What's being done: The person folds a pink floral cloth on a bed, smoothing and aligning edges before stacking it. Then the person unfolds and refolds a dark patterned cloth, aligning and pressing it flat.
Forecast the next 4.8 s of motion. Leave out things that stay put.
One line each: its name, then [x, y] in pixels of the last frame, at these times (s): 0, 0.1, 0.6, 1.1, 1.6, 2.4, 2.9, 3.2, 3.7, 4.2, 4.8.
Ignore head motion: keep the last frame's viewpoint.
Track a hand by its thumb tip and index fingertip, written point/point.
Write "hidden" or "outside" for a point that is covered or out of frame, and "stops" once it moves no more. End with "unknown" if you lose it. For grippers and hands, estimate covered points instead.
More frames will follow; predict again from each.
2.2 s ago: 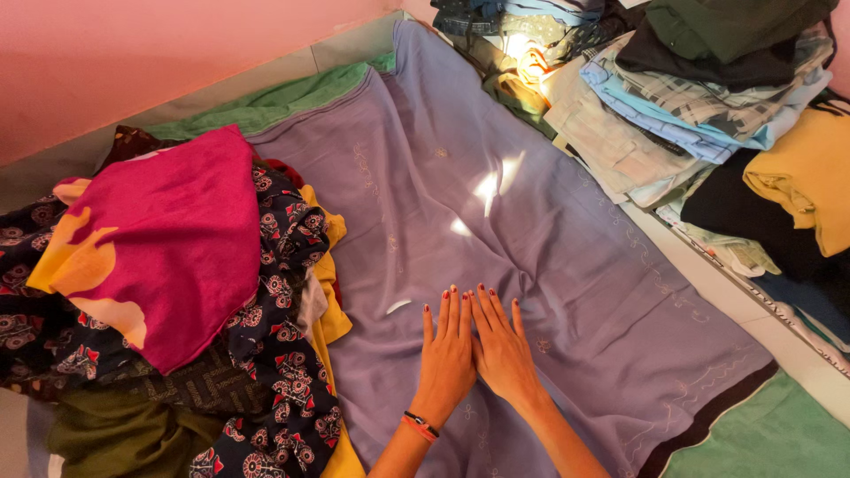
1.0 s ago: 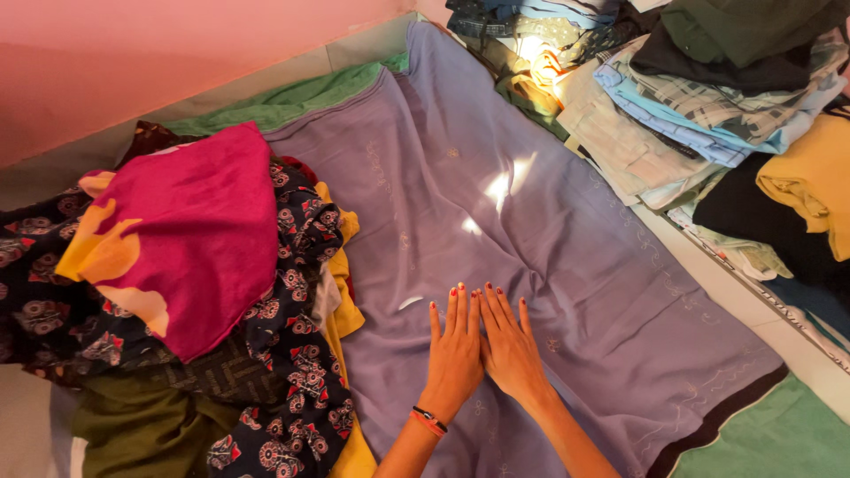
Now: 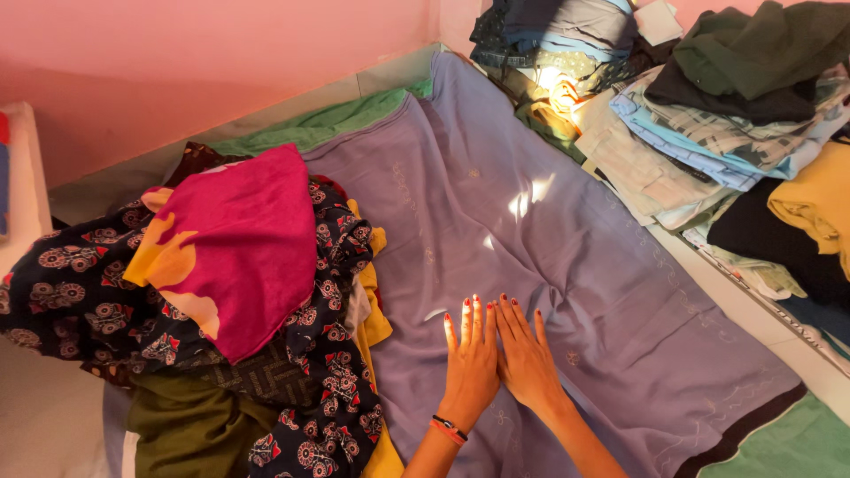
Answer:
pink floral cloth: [236, 250] [236, 250] [236, 250] [236, 250] [229, 246] [423, 272] [455, 283] [482, 310] [516, 323] [530, 316] [522, 194]
left hand: [490, 351]/[487, 304] [491, 350]/[486, 305] [455, 346]/[448, 300] [302, 327]/[255, 303] [277, 305]/[252, 291] [518, 295]/[513, 280] [576, 247]/[550, 215] [565, 281]/[548, 254] [409, 310]/[382, 317] [383, 297]/[366, 292] [252, 211]/[282, 189]
right hand: [498, 348]/[499, 303] [497, 348]/[497, 304] [459, 343]/[458, 297] [320, 342]/[301, 295] [283, 326]/[275, 304] [652, 301]/[625, 293] [616, 392]/[596, 383] [634, 385]/[621, 378] [689, 375]/[684, 364] [738, 296]/[729, 290] [805, 207]/[784, 190]

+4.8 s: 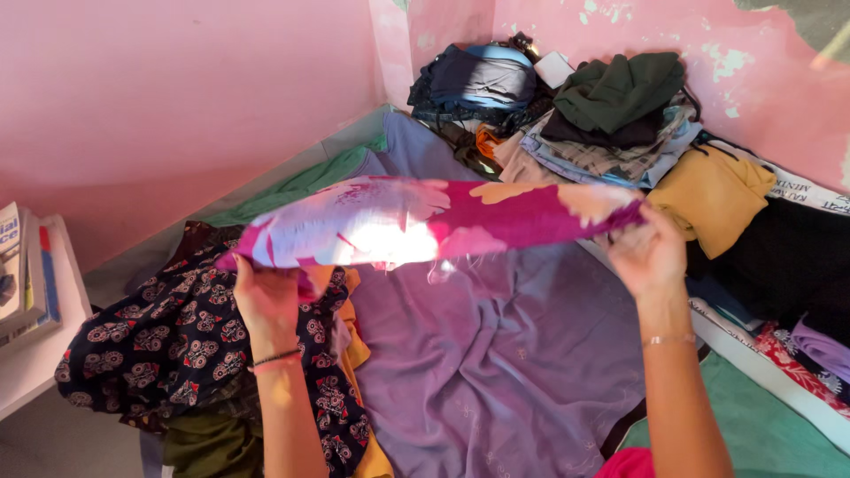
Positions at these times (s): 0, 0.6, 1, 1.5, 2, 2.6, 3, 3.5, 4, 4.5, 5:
pink floral cloth: [438, 222] [422, 322] [419, 323] [428, 339] [428, 329] [428, 329] [428, 329] [428, 329] [432, 347] [484, 336] [490, 339]
left hand: [237, 259]/[260, 238] [334, 360]/[302, 351] [471, 413]/[469, 377] [499, 414]/[491, 396] [482, 328]/[467, 300] [454, 299]/[444, 276] [422, 327]/[409, 305] [411, 368]/[398, 345] [479, 422]/[450, 382] [513, 402]/[501, 369] [381, 381]/[351, 372]
right hand: [647, 206]/[634, 195] [539, 382]/[531, 385] [532, 384]/[525, 382] [559, 359]/[568, 361] [495, 304]/[500, 279] [489, 298]/[496, 275] [495, 317]/[505, 293] [515, 362]/[522, 340] [549, 370]/[542, 348] [628, 353]/[637, 332] [468, 404]/[466, 385]

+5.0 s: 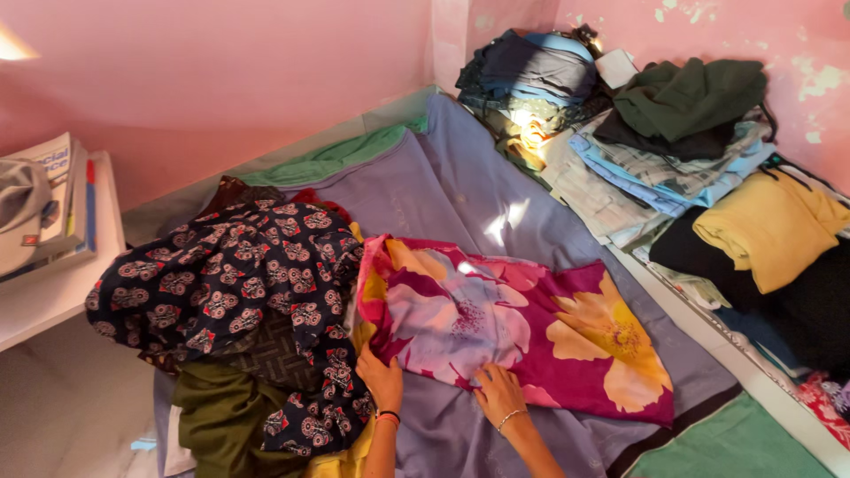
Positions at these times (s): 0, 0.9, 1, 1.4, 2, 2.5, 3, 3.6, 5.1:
pink floral cloth: [507, 329] [509, 335] [509, 335] [509, 335] [509, 335] [517, 333] [531, 327] [530, 338] [516, 319]
left hand: [393, 356]/[366, 342] [400, 367]/[389, 342] [427, 358]/[419, 331] [425, 346]/[405, 324] [442, 318]/[421, 293] [468, 323]/[450, 294] [503, 368]/[482, 338] [514, 404]/[510, 398] [401, 240]/[406, 236]
right hand: [477, 391]/[477, 371] [475, 363]/[474, 352] [463, 354]/[465, 331] [470, 334]/[482, 310] [505, 281]/[514, 260] [557, 274]/[556, 261] [520, 329]/[537, 301] [557, 390]/[544, 363] [536, 266]/[545, 246]

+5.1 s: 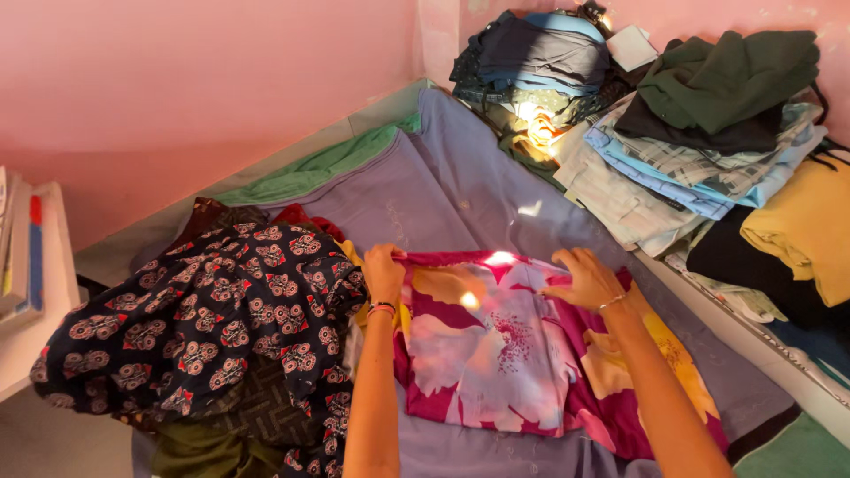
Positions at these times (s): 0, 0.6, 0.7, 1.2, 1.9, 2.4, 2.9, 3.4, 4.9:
pink floral cloth: [531, 345] [544, 393] [547, 397] [539, 399] [524, 346] [522, 356] [510, 359] [508, 355] [522, 355]
left hand: [394, 259]/[400, 254] [387, 401]/[389, 397] [386, 412]/[388, 406] [437, 374]/[438, 360] [403, 285]/[391, 286] [480, 376]/[480, 341] [484, 398]/[479, 363] [483, 390]/[479, 358] [451, 393]/[458, 377]
right hand: [550, 282]/[558, 258] [615, 450]/[612, 438] [612, 459]/[614, 444] [611, 379]/[612, 375] [637, 290]/[641, 290] [601, 394]/[600, 354] [600, 364]/[601, 358] [601, 356]/[600, 354] [594, 398]/[619, 384]

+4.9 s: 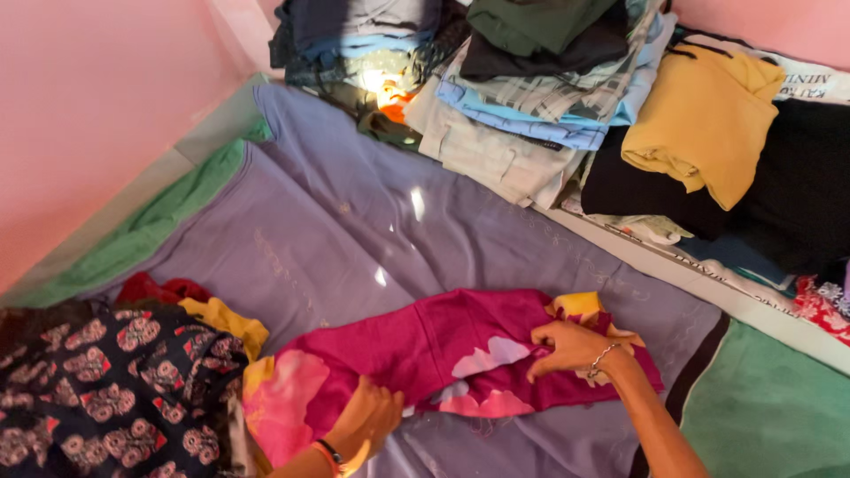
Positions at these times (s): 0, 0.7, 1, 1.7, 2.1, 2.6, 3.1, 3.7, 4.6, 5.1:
pink floral cloth: [449, 356] [428, 381] [433, 372] [422, 342] [420, 345] [424, 355] [428, 355] [428, 355] [427, 355] [423, 349]
left hand: [386, 421]/[390, 399] [368, 465]/[367, 436] [374, 337]/[368, 324] [336, 332]/[322, 282] [390, 424]/[384, 396] [360, 430]/[365, 423] [390, 386]/[389, 360] [395, 435]/[377, 350] [408, 391]/[390, 348] [467, 384]/[462, 335]
right hand: [531, 379]/[553, 355] [575, 413]/[576, 392] [596, 313]/[612, 313] [584, 287]/[597, 263] [578, 321]/[597, 320] [595, 338]/[604, 341] [512, 329]/[513, 294] [513, 327]/[518, 290] [590, 295]/[610, 291] [577, 311]/[584, 319]

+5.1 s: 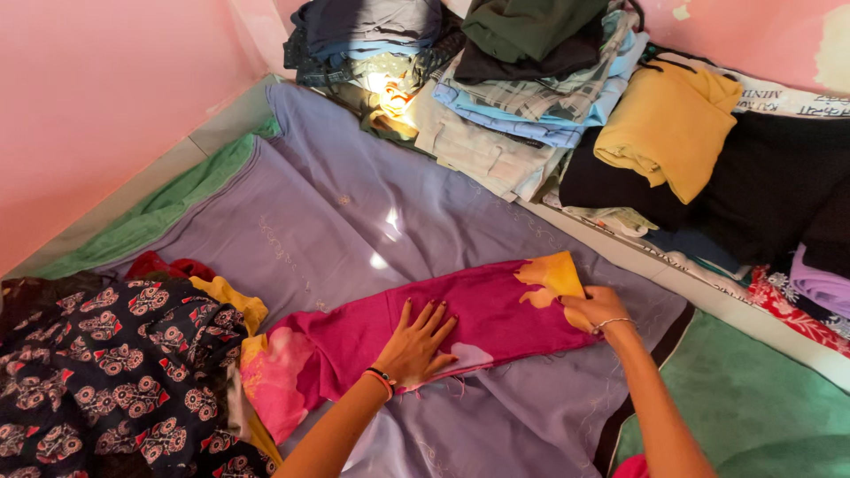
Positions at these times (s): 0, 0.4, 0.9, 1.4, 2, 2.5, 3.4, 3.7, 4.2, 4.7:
pink floral cloth: [418, 329] [413, 331] [393, 340] [385, 341] [417, 333] [413, 340] stops
left hand: [458, 358]/[455, 315] [487, 308]/[493, 302] [486, 286]/[483, 288] [438, 300]/[445, 301] [474, 299]/[482, 291] [477, 314]/[482, 299] [497, 316]/[483, 277] [499, 323]/[474, 280] [488, 316]/[480, 277] [496, 316]/[483, 277]
right hand: [561, 299]/[567, 307] [554, 301]/[550, 286] [490, 326]/[485, 305] [503, 312]/[508, 304] [553, 282]/[552, 283] [544, 282]/[548, 280] [505, 310]/[501, 278] [502, 309]/[502, 275] [492, 312]/[496, 280] [506, 301]/[512, 272]

